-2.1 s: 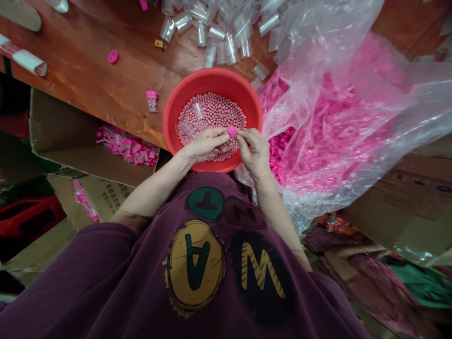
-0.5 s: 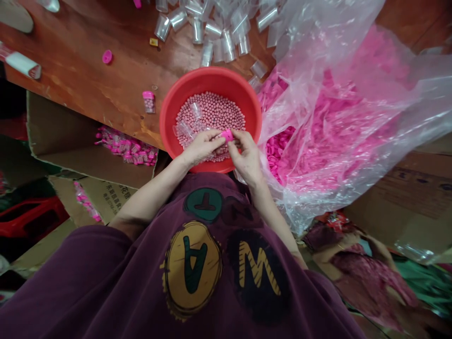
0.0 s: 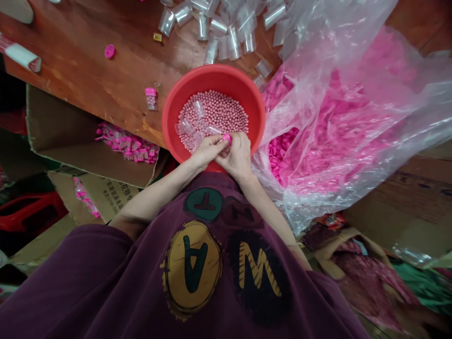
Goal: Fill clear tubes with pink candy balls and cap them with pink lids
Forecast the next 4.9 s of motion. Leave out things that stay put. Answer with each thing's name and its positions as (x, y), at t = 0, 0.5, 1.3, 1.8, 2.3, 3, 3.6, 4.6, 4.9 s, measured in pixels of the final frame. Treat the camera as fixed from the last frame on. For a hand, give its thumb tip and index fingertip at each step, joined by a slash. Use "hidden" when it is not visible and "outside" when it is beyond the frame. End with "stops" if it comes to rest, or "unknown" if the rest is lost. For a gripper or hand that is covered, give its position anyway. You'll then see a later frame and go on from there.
clear tube of pink candy: (224, 147) (191, 133) (128, 106) stops
pink lid: (227, 138) (195, 126) (136, 104) stops
clear tube of pink candy: hidden hidden hidden (229, 132) (227, 142) (224, 143) (220, 142) (223, 143) (223, 145)
pink lid: hidden hidden hidden (284, 155) (230, 123) (229, 125) (223, 126) (227, 124) (227, 127)
right hand: (215, 151)/(222, 136) (217, 138)/(217, 127) (273, 151)/(270, 150) (279, 149)/(281, 147) (239, 130)/(238, 122) (235, 134)/(234, 129) (229, 136)/(225, 135) (233, 132)/(230, 130) (234, 134)/(229, 132)

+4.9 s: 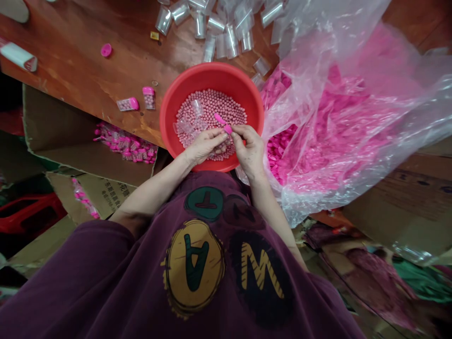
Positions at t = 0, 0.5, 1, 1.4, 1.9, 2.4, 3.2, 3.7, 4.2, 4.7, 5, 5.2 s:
clear tube of pink candy: (221, 143) (220, 147) (222, 148) (220, 147) (223, 156) (226, 146) (228, 147) (225, 148) (135, 100) (140, 93) stops
pink lid: (225, 125) (226, 129) (229, 133) (224, 133) (231, 146) (230, 136) (230, 139) (225, 139) (133, 92) (138, 84) stops
clear tube of pink candy: hidden hidden hidden hidden hidden hidden hidden hidden hidden (212, 129) (213, 116) (213, 106)
left hand: (232, 133)/(231, 135) (234, 135)/(228, 142) (236, 141)/(229, 149) (234, 141)/(227, 147) (237, 151)/(229, 158) (229, 135)/(230, 141) (227, 141)/(228, 147) (228, 139)/(226, 147) (136, 104)/(129, 92) (218, 131)/(214, 132) (211, 123)/(215, 119) (212, 112)/(217, 116)
right hand: (232, 132)/(227, 130) (231, 138)/(227, 137) (231, 141)/(227, 131) (229, 141)/(220, 131) (231, 124)/(219, 130) (211, 155)/(226, 122) (215, 152)/(228, 128) (213, 153)/(221, 130) (203, 130)/(205, 120) (213, 130)/(210, 137) (221, 146)/(219, 147) (261, 152)/(255, 156)

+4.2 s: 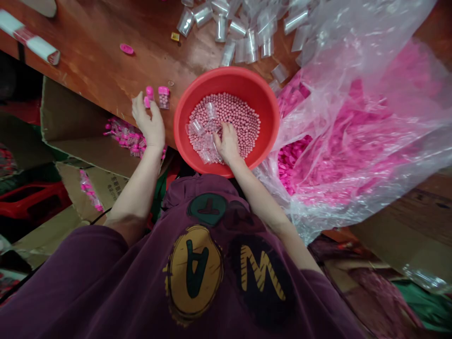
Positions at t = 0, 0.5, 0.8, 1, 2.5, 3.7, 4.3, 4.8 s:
pink lid: (149, 90) (155, 84) stops
clear tube of pink candy: hidden (225, 133) (226, 120) (226, 110) (244, 148) (245, 146) (242, 152) (241, 152)
left hand: (150, 103)/(145, 91) (231, 136)/(227, 137) (223, 127)/(227, 123) (225, 116)/(229, 120) (249, 145)/(256, 141) (253, 135)/(254, 138) (249, 137)/(252, 141) (256, 145)/(250, 147)
right hand: (214, 133)/(216, 123) (226, 135)/(221, 141) (233, 152)/(230, 151) (272, 160)/(265, 163) (260, 145)/(254, 134) (262, 138)/(256, 132) (258, 144)/(250, 142) (252, 149)/(245, 144)

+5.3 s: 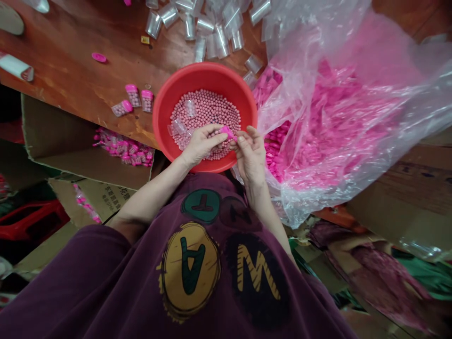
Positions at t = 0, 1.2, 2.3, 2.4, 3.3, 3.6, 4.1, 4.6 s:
pink lid: (227, 133) (230, 137) (231, 138) (233, 138) (232, 138) (231, 137) (232, 135) (220, 141)
left hand: (230, 135)/(227, 132) (230, 150)/(230, 136) (233, 136)/(230, 147) (233, 136)/(232, 145) (226, 135)/(226, 146) (225, 134)/(227, 140) (226, 131)/(230, 139) (219, 139)/(221, 140)
right hand: (238, 136)/(244, 126) (223, 150)/(228, 129) (232, 140)/(229, 133) (234, 139)/(230, 131) (231, 140)/(231, 133) (230, 141)/(230, 132) (229, 142)/(227, 131) (211, 159)/(215, 133)

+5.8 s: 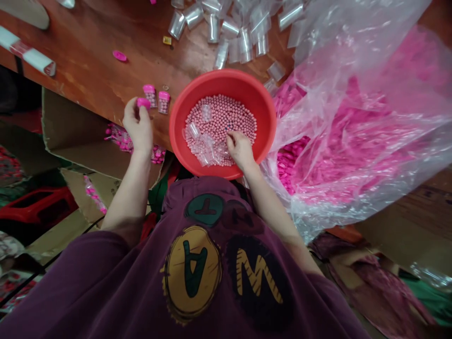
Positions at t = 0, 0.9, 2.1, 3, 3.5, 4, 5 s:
clear tube of pink candy: hidden (210, 115) (239, 137) (227, 150) (223, 152) (226, 152) (231, 150)
pink lid: hidden hidden (295, 154) (258, 148) (233, 144) (232, 143) (236, 142)
right hand: (226, 137)/(222, 134) (212, 152)/(210, 147) (290, 146)/(289, 144) (239, 149)/(233, 143) (233, 147)/(229, 144) (235, 145)/(232, 140) (241, 146)/(236, 140)

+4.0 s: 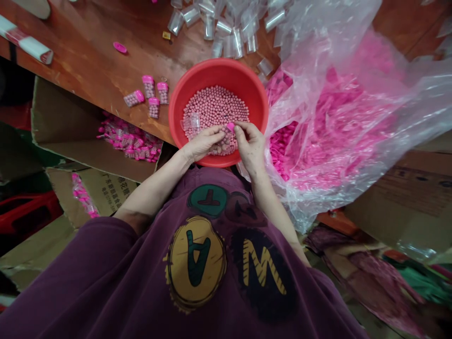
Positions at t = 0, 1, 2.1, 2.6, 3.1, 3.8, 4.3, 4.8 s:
clear tube of pink candy: (225, 138) (229, 136) (230, 142) (219, 145) (147, 104) (151, 112) stops
pink lid: (230, 127) (235, 124) (233, 133) (219, 137) (152, 101) (146, 105) stops
clear tube of pink candy: hidden hidden hidden hidden hidden (210, 132) (218, 103) (240, 128)
empty clear tube: hidden hidden hidden hidden hidden (230, 121) (219, 137) (219, 137)
left hand: (228, 132)/(229, 133) (235, 130)/(237, 128) (238, 134)/(233, 139) (224, 135)/(224, 141) (158, 83)/(152, 81) (205, 130)/(209, 130) (220, 107)/(222, 114) (237, 136)/(242, 129)
right hand: (235, 125)/(230, 124) (241, 124)/(235, 122) (223, 144)/(229, 126) (212, 150)/(216, 133) (193, 117)/(195, 112) (236, 113)/(235, 119) (254, 141)/(247, 137) (276, 147)/(277, 146)

